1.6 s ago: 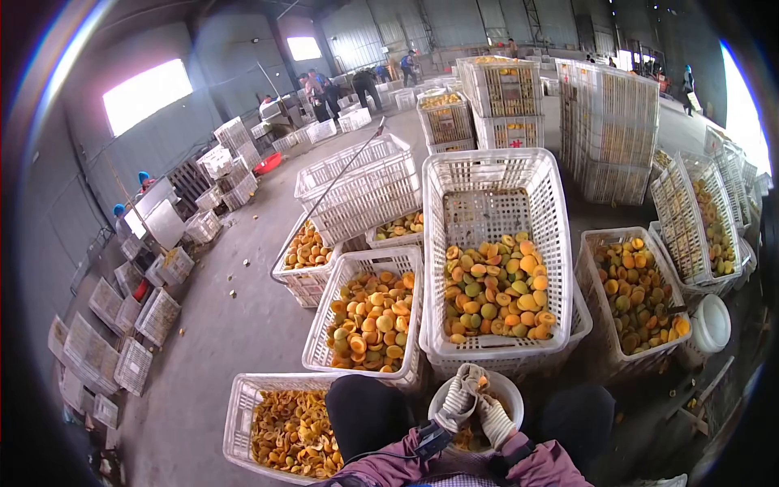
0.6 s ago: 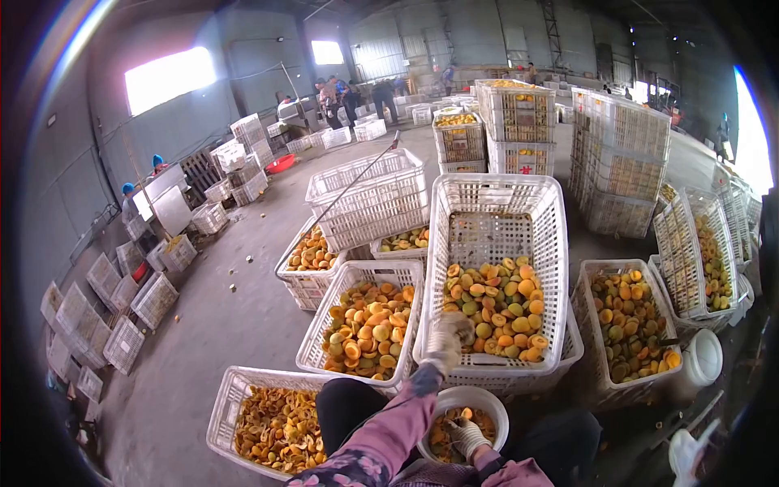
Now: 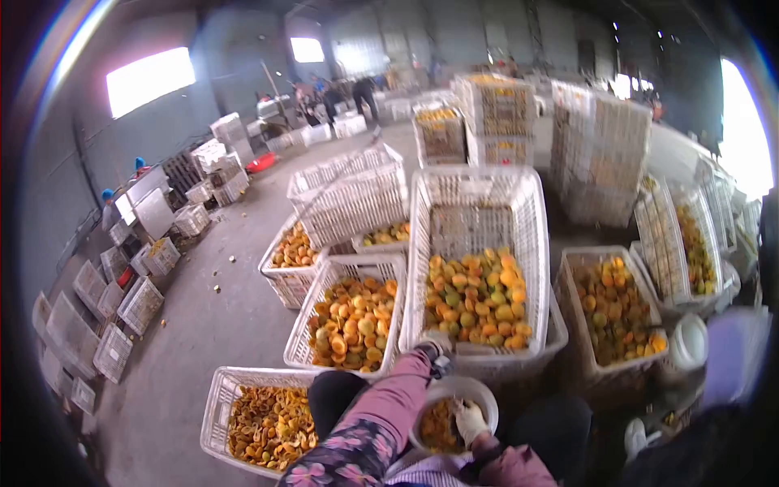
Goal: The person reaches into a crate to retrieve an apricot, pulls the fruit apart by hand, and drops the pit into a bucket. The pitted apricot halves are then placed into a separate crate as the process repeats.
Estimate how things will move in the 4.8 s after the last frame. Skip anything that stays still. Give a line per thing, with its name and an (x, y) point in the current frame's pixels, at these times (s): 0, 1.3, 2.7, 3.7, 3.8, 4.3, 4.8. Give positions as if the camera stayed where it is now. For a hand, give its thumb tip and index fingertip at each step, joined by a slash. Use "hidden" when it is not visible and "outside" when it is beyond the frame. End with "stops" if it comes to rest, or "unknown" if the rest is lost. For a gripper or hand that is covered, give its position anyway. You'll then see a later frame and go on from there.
orange apricot half: hidden hidden (462, 379) (446, 399) (424, 364) hidden hidden
left hand: (454, 350)/(447, 342) (396, 320)/(414, 315) (450, 371)/(463, 368) (443, 375)/(454, 384) (415, 357)/(433, 354) (467, 341)/(467, 334) (447, 373)/(457, 374)
right hand: (455, 412)/(450, 404) (448, 402)/(438, 417) (459, 395)/(461, 389) (439, 414)/(432, 427) (442, 412)/(436, 424) (461, 393)/(448, 402) (451, 401)/(450, 397)

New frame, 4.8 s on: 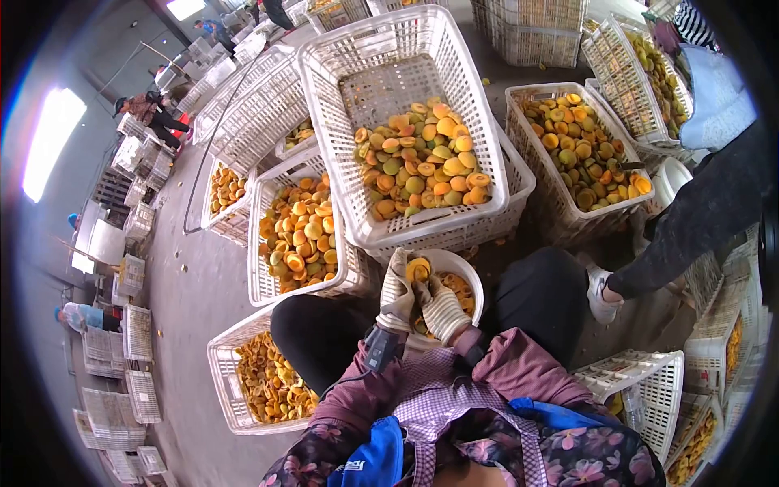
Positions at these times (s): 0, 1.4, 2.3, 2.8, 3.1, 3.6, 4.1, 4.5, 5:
small metal pitting knife: (422, 285) hidden hidden hidden (409, 307) (406, 299) (417, 297) (406, 304) (420, 298)
left hand: (398, 256)/(413, 253) (416, 232)/(419, 225) (400, 274)/(407, 265) (400, 277)/(411, 270) (400, 276)/(412, 274) (386, 256)/(407, 262) (388, 260)/(408, 269) (388, 257)/(402, 278) (389, 265)/(403, 265)
right hand: (417, 286)/(418, 281) (429, 279)/(423, 271) (411, 299)/(405, 305) (410, 300)/(405, 306) (402, 304)/(400, 319) (408, 305)/(408, 321) (413, 302)/(415, 286) (409, 312)/(406, 327) (413, 302)/(423, 286)

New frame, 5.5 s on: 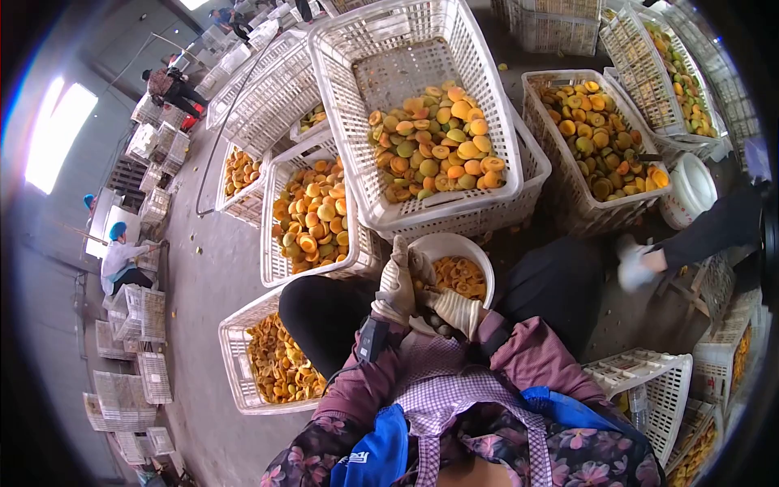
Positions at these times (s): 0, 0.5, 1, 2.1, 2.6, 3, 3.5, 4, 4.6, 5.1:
small metal pitting knife: (425, 289) (428, 271) (440, 252) (428, 281) (427, 289) (427, 295) (432, 271) (426, 264) (426, 265) (444, 275)
yellow-green apricot half: hidden hidden (436, 229) (426, 265) (432, 271) (339, 213) hidden hidden hidden hidden
left hand: (395, 238)/(412, 267) (401, 175)/(404, 173) (428, 214)/(435, 211) (421, 233)/(430, 260) (438, 243)/(446, 253) (323, 203)/(336, 204) (318, 240)/(295, 218) (321, 191)/(306, 181) (321, 237)/(321, 236) (350, 185)/(350, 174)
right hand: (415, 296)/(413, 305) (429, 263)/(423, 278) (436, 253)/(433, 251) (421, 283)/(413, 285) (421, 288)/(417, 290) (421, 299)/(431, 298) (423, 280)/(435, 281) (421, 268)/(429, 280) (423, 268)/(427, 279) (439, 278)/(442, 277)

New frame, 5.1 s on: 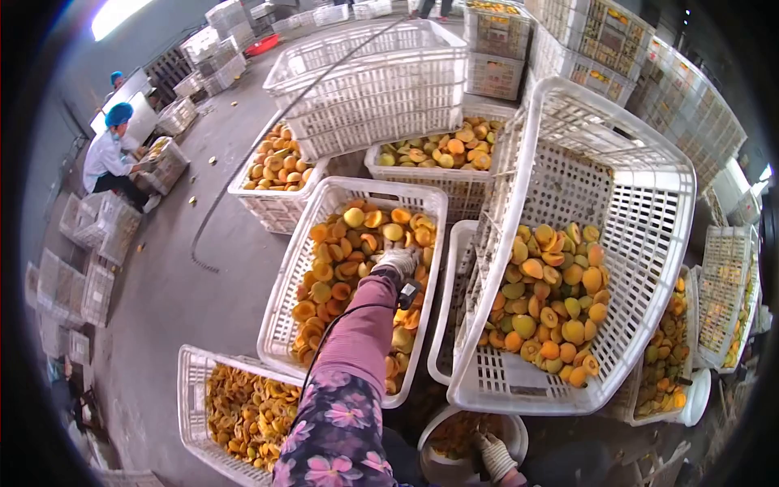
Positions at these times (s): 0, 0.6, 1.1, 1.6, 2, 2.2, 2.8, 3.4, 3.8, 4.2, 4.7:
large white plastic crate of apricot halves: (572, 250) (572, 250) (572, 250) (572, 250) (572, 250) (572, 250) (578, 273) (565, 252) (581, 258) (580, 254) (582, 252)
left hand: (414, 270)/(419, 254) (372, 256)/(359, 235) (360, 357)/(362, 324) (390, 347)/(389, 315) (624, 196)/(633, 162) (649, 159)/(660, 126) (707, 188)/(697, 168) (552, 318)/(553, 290) (553, 308)/(551, 283) (555, 307)/(551, 279) (551, 303)/(554, 288)
right hand: (474, 441)/(473, 434) (481, 432)/(477, 440) (478, 433)/(474, 443) (479, 451)/(485, 449) (540, 383)/(541, 370) (538, 380)/(541, 361) (518, 396)/(519, 388) (519, 374)/(528, 366) (523, 375)/(531, 375) (522, 379)/(534, 370) (531, 376)/(543, 367)

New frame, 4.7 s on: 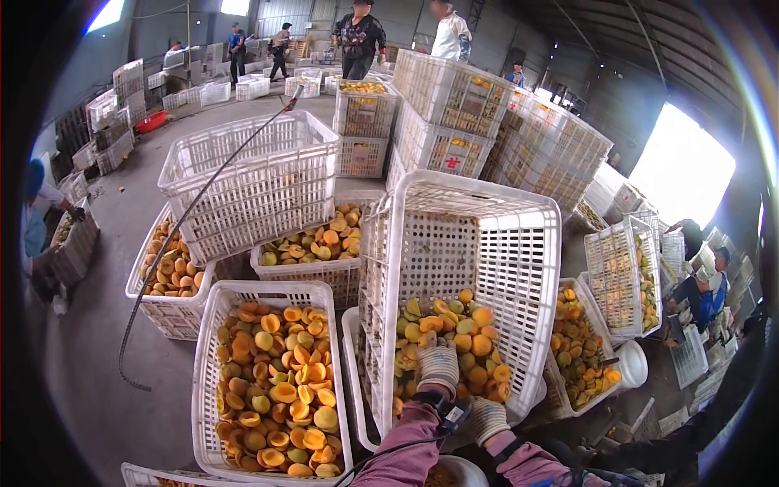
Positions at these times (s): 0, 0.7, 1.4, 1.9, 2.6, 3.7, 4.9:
large white plastic crate of apricot halves: (465, 304) (453, 301) (453, 307) (442, 317) stops
small metal pitting knife: hidden hidden hidden (480, 430) hidden hidden (483, 466)
yellow apricot half: hidden hidden hidden (482, 423) (445, 478) outside hidden
left hand: (450, 356)/(448, 342) (451, 359)/(448, 344) (445, 382)/(445, 366) (472, 411)/(488, 409) (445, 478)/(447, 469) outside (440, 423)/(444, 414)
right hand: (457, 418)/(464, 408) (469, 409)/(471, 401) (480, 410)/(480, 402) (482, 437)/(473, 428) outside outside (482, 467)/(474, 478)

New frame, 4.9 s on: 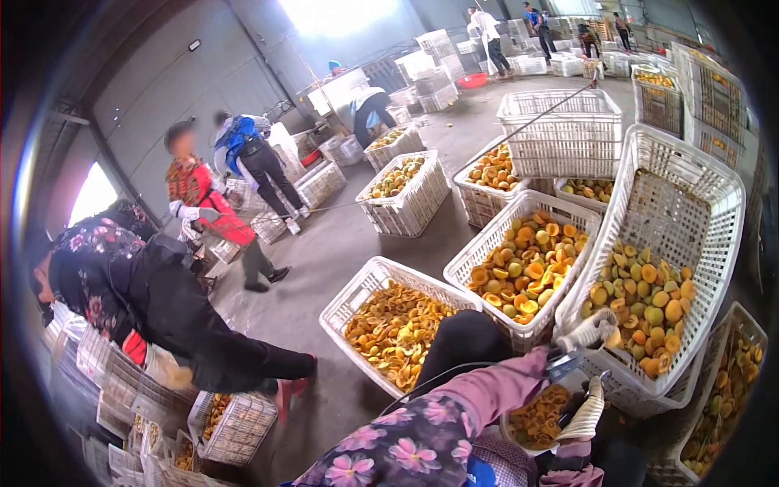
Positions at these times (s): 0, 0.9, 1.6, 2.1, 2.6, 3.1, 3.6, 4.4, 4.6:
small metal pitting knife: (601, 377) hidden (562, 394) (593, 387) (584, 387) (575, 387) (566, 387) (553, 399) (544, 399)
orange apricot half: (611, 336) (575, 373) (505, 281) hidden hidden hidden hidden hidden hidden
yellow-orange apricot half: hidden hidden hidden hidden hidden (569, 368) (576, 372) (560, 390) (555, 385)
left hand: (607, 330)/(614, 325) (568, 359)/(579, 359) (510, 282)/(534, 282) (606, 331)/(604, 322) (613, 326)/(619, 326) (577, 359)/(579, 366) (577, 356)/(582, 365) (557, 369)/(574, 370) (570, 370)/(575, 384)
right hand: (601, 376)/(588, 385) (570, 385)/(568, 375) (560, 395)/(547, 408) (591, 388)/(580, 389) (584, 388)/(587, 385) (558, 404)/(558, 391) (565, 384)/(564, 383) (552, 398)/(543, 397) (544, 402)/(533, 411)

